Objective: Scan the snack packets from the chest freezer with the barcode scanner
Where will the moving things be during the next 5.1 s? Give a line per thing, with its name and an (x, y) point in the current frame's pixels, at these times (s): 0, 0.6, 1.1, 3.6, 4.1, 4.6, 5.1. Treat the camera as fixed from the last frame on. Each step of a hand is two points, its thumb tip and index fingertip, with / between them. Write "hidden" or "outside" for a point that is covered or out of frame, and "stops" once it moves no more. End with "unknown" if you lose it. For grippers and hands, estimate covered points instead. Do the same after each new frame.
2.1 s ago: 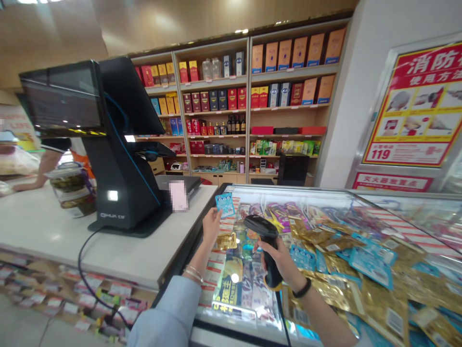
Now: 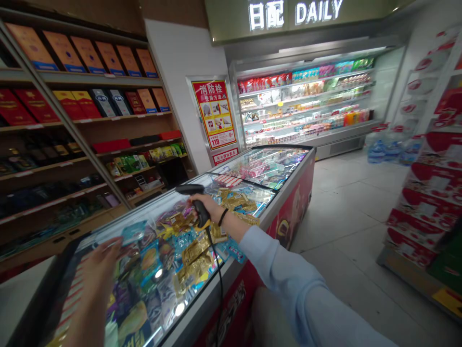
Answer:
black barcode scanner: (196, 200) (235, 217) (230, 219) (139, 273) (139, 272) stops
blue snack packet: (133, 233) (209, 220) hidden hidden hidden hidden hidden
gold snack packet: (82, 325) (82, 325) (82, 325) (56, 295) (59, 292) (62, 294) (67, 281)
left hand: (124, 236)/(123, 239) (200, 235)/(200, 227) (164, 247)/(160, 236) (21, 317)/(35, 315) (24, 316)/(33, 317) (25, 321)/(27, 323) (59, 305)/(24, 304)
right hand: (190, 196)/(190, 201) (230, 212)/(225, 216) (227, 216)/(224, 219) (124, 277)/(131, 282) (124, 278)/(132, 276) (126, 274)/(132, 279) (129, 271)/(133, 276)

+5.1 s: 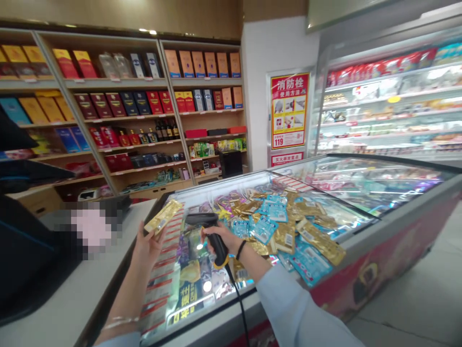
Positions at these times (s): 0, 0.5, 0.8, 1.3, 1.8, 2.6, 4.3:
black barcode scanner: (211, 234) (213, 232) (237, 211) (345, 184) (326, 217) (321, 215) (231, 242)
gold snack packet: (164, 217) (172, 226) (171, 214) (236, 186) (234, 213) hidden hidden
left hand: (157, 231)/(143, 220) (166, 234)/(164, 224) (168, 227)/(165, 215) (225, 196)/(229, 191) (235, 217)/(233, 215) (268, 250)/(266, 262) (237, 270)/(233, 252)
right hand: (203, 231)/(203, 236) (205, 225)/(203, 232) (230, 207)/(226, 211) (347, 174)/(336, 178) (324, 210)/(318, 211) (321, 210)/(315, 212) (216, 270)/(225, 236)

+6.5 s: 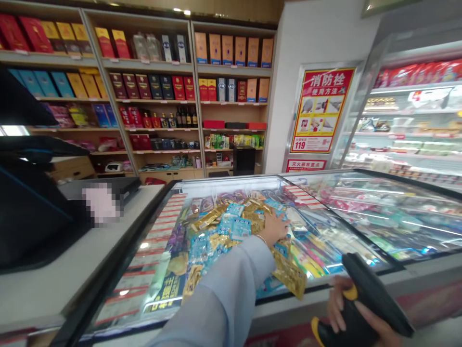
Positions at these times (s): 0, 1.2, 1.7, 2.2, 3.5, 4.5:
black barcode scanner: (365, 304) (340, 320) (336, 346) (387, 345) (287, 261) (285, 265)
pile of blue and gold snack packets: (231, 231) (190, 239) (174, 234) hidden (170, 252) (167, 239)
left hand: (288, 228)/(291, 221) (304, 269)/(306, 251) (236, 229)/(235, 219) unknown
right hand: (347, 297)/(334, 289) (336, 316)/(316, 297) outside/(306, 328) outside/(348, 323) (285, 250)/(281, 251) (281, 251)/(277, 256)

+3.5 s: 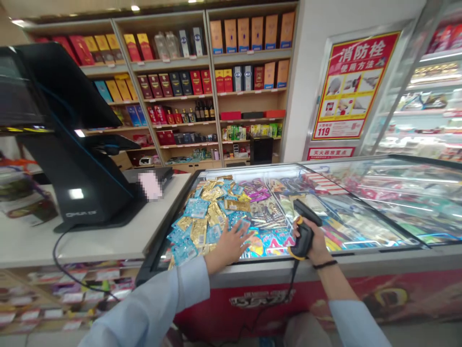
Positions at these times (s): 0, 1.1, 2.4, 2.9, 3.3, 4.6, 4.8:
black barcode scanner: (305, 228) (303, 232) (273, 194) (241, 198) (242, 200) (284, 203) (334, 202)
pile of blue and gold snack packets: (206, 222) (201, 213) (207, 217) stops
gold snack packet: hidden hidden (225, 183) (215, 182) (214, 182) (224, 189) (261, 186)
left hand: (251, 247)/(257, 235) (247, 212)/(244, 204) (221, 189)/(218, 187) (206, 182)/(210, 185) (204, 181)/(208, 182) (219, 187)/(221, 187) (254, 183)/(257, 183)
right hand: (303, 220)/(300, 222) (300, 221)/(296, 226) (268, 187)/(265, 193) (233, 197)/(240, 205) (234, 198)/(238, 205) (274, 197)/(276, 204) (325, 193)/(324, 200)

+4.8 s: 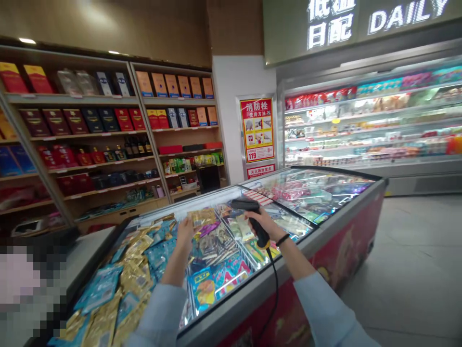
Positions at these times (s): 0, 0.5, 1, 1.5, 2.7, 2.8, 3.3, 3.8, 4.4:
black barcode scanner: (253, 218) (291, 221) (289, 224) (280, 225) (187, 247) (186, 247) (178, 256) (174, 259) (175, 260)
gold snack packet: (201, 219) (246, 221) (261, 224) stops
left hand: (191, 219)/(194, 218) (241, 221)/(237, 214) (244, 217)/(243, 213) (159, 216)/(160, 208) (123, 249)/(114, 254) (121, 247)/(118, 250) (118, 247)/(119, 245) (116, 247)/(117, 244) (111, 248)/(112, 245)
right hand: (244, 212)/(247, 218) (285, 211)/(285, 218) (286, 217)/(285, 218) (275, 216)/(276, 218) (183, 239)/(180, 246) (183, 240)/(181, 248) (169, 254)/(172, 258) (165, 258)/(170, 264) (166, 260)/(169, 266)

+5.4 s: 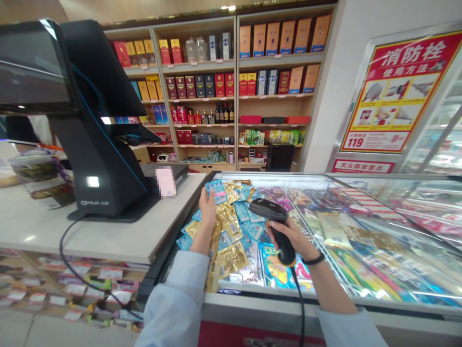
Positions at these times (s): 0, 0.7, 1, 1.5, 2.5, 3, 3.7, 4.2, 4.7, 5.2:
black barcode scanner: (277, 227) (295, 222) (380, 226) outside outside outside (285, 232) (276, 223) stops
blue snack packet: (215, 192) (263, 190) (284, 190) (350, 224) (364, 240) (358, 240) stops
gold snack packet: hidden hidden hidden hidden hidden hidden (220, 204) (220, 194) stops
right hand: (269, 222)/(268, 229) (290, 214)/(283, 221) (375, 219)/(361, 224) outside outside outside/(448, 261) (280, 222)/(274, 227) (274, 213)/(267, 220) stops

